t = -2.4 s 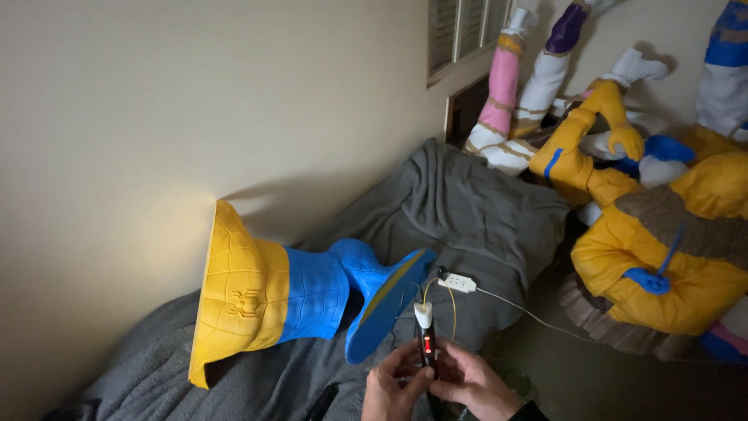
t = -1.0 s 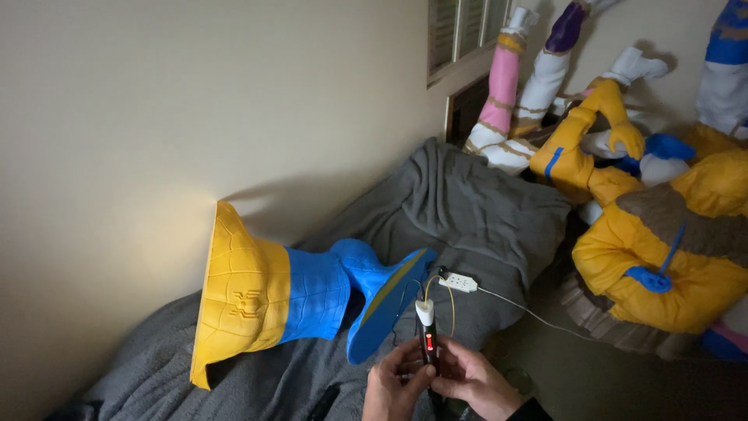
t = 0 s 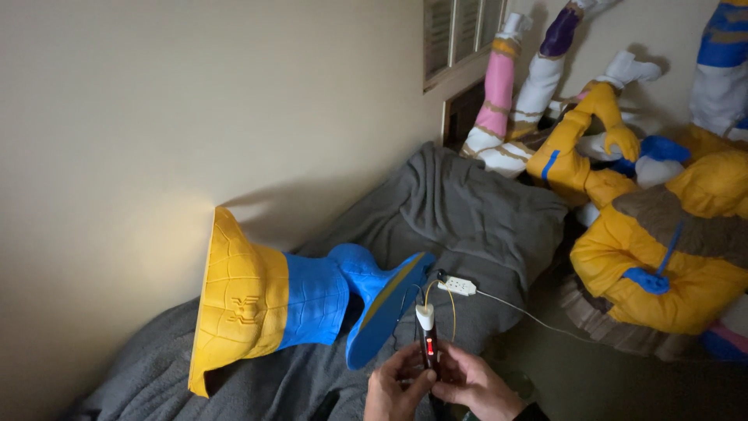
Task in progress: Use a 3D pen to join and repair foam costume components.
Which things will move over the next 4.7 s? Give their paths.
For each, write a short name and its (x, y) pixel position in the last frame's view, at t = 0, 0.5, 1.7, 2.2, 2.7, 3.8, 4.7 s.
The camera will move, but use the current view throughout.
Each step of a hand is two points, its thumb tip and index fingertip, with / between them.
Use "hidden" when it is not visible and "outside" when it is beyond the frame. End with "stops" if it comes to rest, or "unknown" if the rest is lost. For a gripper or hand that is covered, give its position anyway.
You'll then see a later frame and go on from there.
black 3D pen with white tip: (429, 339) (428, 336) (429, 364) (454, 387) hidden (435, 305) (392, 288)
yellow and blue spider-emblem torso piece: (263, 302) (263, 302) (263, 302) (263, 302) (263, 302) (243, 268) (236, 268)
left hand: (430, 373)/(420, 342) (430, 371)/(422, 339) (404, 324)/(411, 317) (402, 321)/(412, 325) (350, 400)/(345, 393) (244, 332)/(201, 315) (254, 326)/(209, 309)
right hand: (433, 387)/(423, 343) (433, 381)/(422, 336) (441, 414)/(428, 357) outside/(439, 375) unknown

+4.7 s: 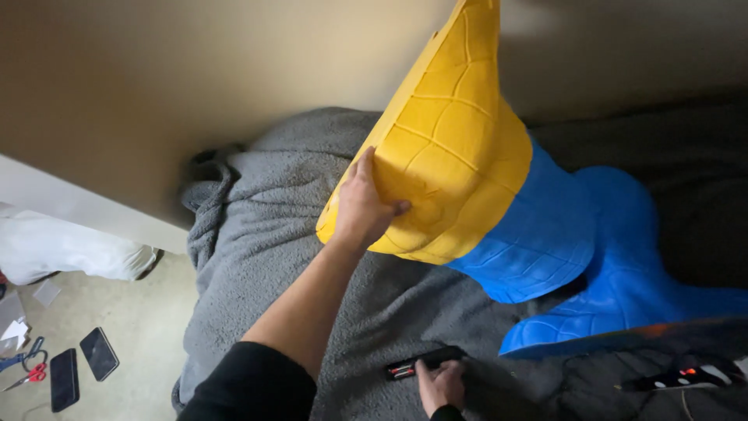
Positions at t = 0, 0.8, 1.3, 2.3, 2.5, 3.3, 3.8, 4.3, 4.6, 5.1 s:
yellow and blue spider-emblem torso piece: (462, 175) (412, 162) (402, 140) (474, 173) (474, 180) (455, 197) (452, 234) (443, 226) (447, 230) (456, 241)
left hand: (408, 207)/(368, 147) (348, 264)/(310, 230) (367, 253)/(327, 221) (346, 213)/(309, 153) (347, 217)/(314, 159) (337, 218)/(335, 140) (335, 217)/(343, 167) (399, 243)/(413, 191) (393, 240)/(409, 192) (401, 209)/(433, 176)
right hand: (421, 363)/(442, 360) (479, 41)/(469, 52) (497, 59)/(499, 49) (689, 147)/(638, 139) (670, 154)/(630, 150) (472, 232)/(490, 175) (483, 243)/(497, 187) (476, 249)/(482, 180) (482, 252)/(478, 179) (496, 237)/(509, 176)

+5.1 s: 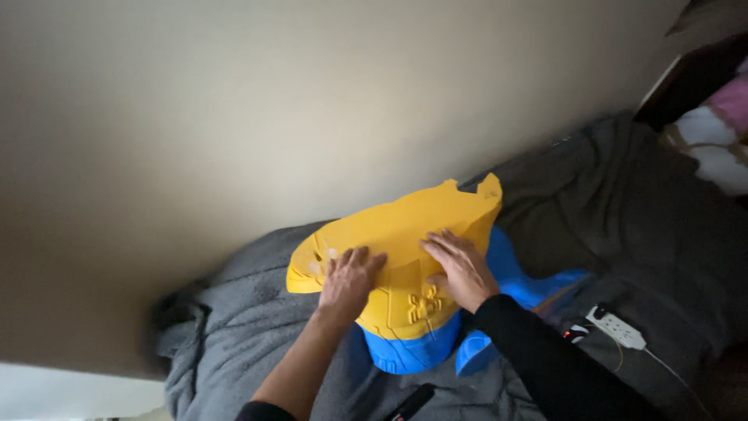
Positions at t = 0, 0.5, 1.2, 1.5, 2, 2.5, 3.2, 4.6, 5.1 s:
yellow and blue spider-emblem torso piece: (406, 276) (406, 268) (405, 262) (405, 261) (381, 273) (369, 282) (437, 251) (452, 294) (460, 294)
blue head and shoulders piece: (517, 284) (517, 284) (504, 283) (534, 270) (631, 215) (648, 231) (641, 235) stops
left hand: (368, 280)/(382, 253) (349, 263)/(362, 244) (339, 270)/(354, 245) (333, 275)/(352, 247) (331, 296)/(340, 263) (311, 307)/(317, 275) (378, 279)/(389, 253) (434, 290)/(389, 246) (462, 302)/(414, 260)
right hand: (432, 280)/(426, 241) (528, 306)/(543, 275) (492, 292)/(505, 252) (530, 274)/(534, 242) (625, 219)/(648, 194) (638, 221)/(688, 210) (485, 243)/(480, 215) (430, 263)/(430, 246) (461, 280)/(463, 275)

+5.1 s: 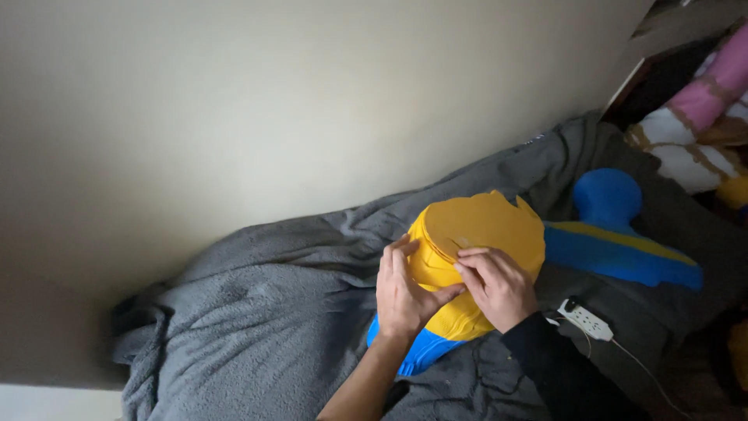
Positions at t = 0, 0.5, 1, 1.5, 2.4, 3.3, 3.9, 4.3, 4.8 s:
yellow and blue spider-emblem torso piece: (462, 278) (470, 282) (479, 280) (479, 278) (472, 281) (476, 280) (466, 257) stops
left hand: (462, 287)/(414, 244) (468, 274)/(437, 241) (456, 265)/(451, 242) (460, 264)/(455, 243) (455, 267)/(471, 245) (443, 260)/(463, 240) (434, 213)/(455, 196) (433, 203)/(453, 193) (438, 207)/(456, 199)
right hand: (462, 265)/(465, 260) (484, 264)/(490, 261) (488, 270)/(492, 266) (479, 261)/(485, 233) (487, 253)/(489, 236) (475, 272)/(468, 260) (462, 226)/(467, 225) stops

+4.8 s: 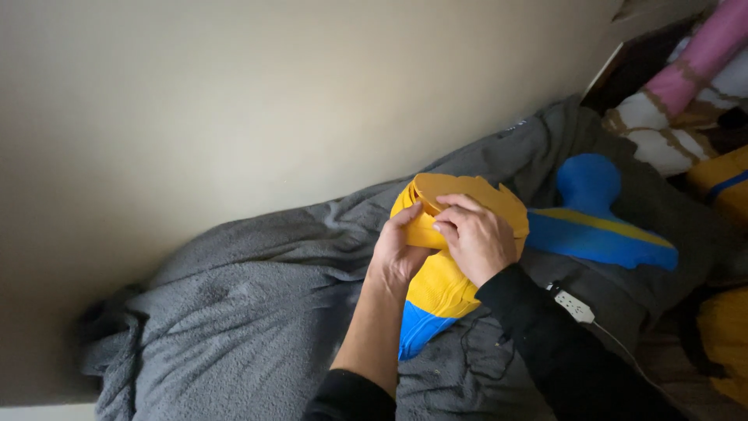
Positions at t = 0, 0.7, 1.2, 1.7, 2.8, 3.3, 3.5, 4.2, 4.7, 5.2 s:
yellow and blue spider-emblem torso piece: (450, 257) (457, 268) (462, 275) (459, 278) (449, 277) (445, 269) (446, 266) (448, 289) (466, 282) (476, 274)
left hand: (416, 204)/(434, 195) (406, 214)/(439, 205) (406, 229)/(444, 218) (403, 249)/(415, 244) (302, 289)/(292, 271) unknown
right hand: (439, 222)/(442, 220) (452, 246)/(454, 242) (458, 257)/(463, 251) (468, 254)/(472, 250) (471, 257)/(474, 254) (469, 248)/(475, 243) (472, 241)/(477, 237) (472, 256)/(476, 252) (479, 253)/(481, 248) (484, 257)/(484, 250)

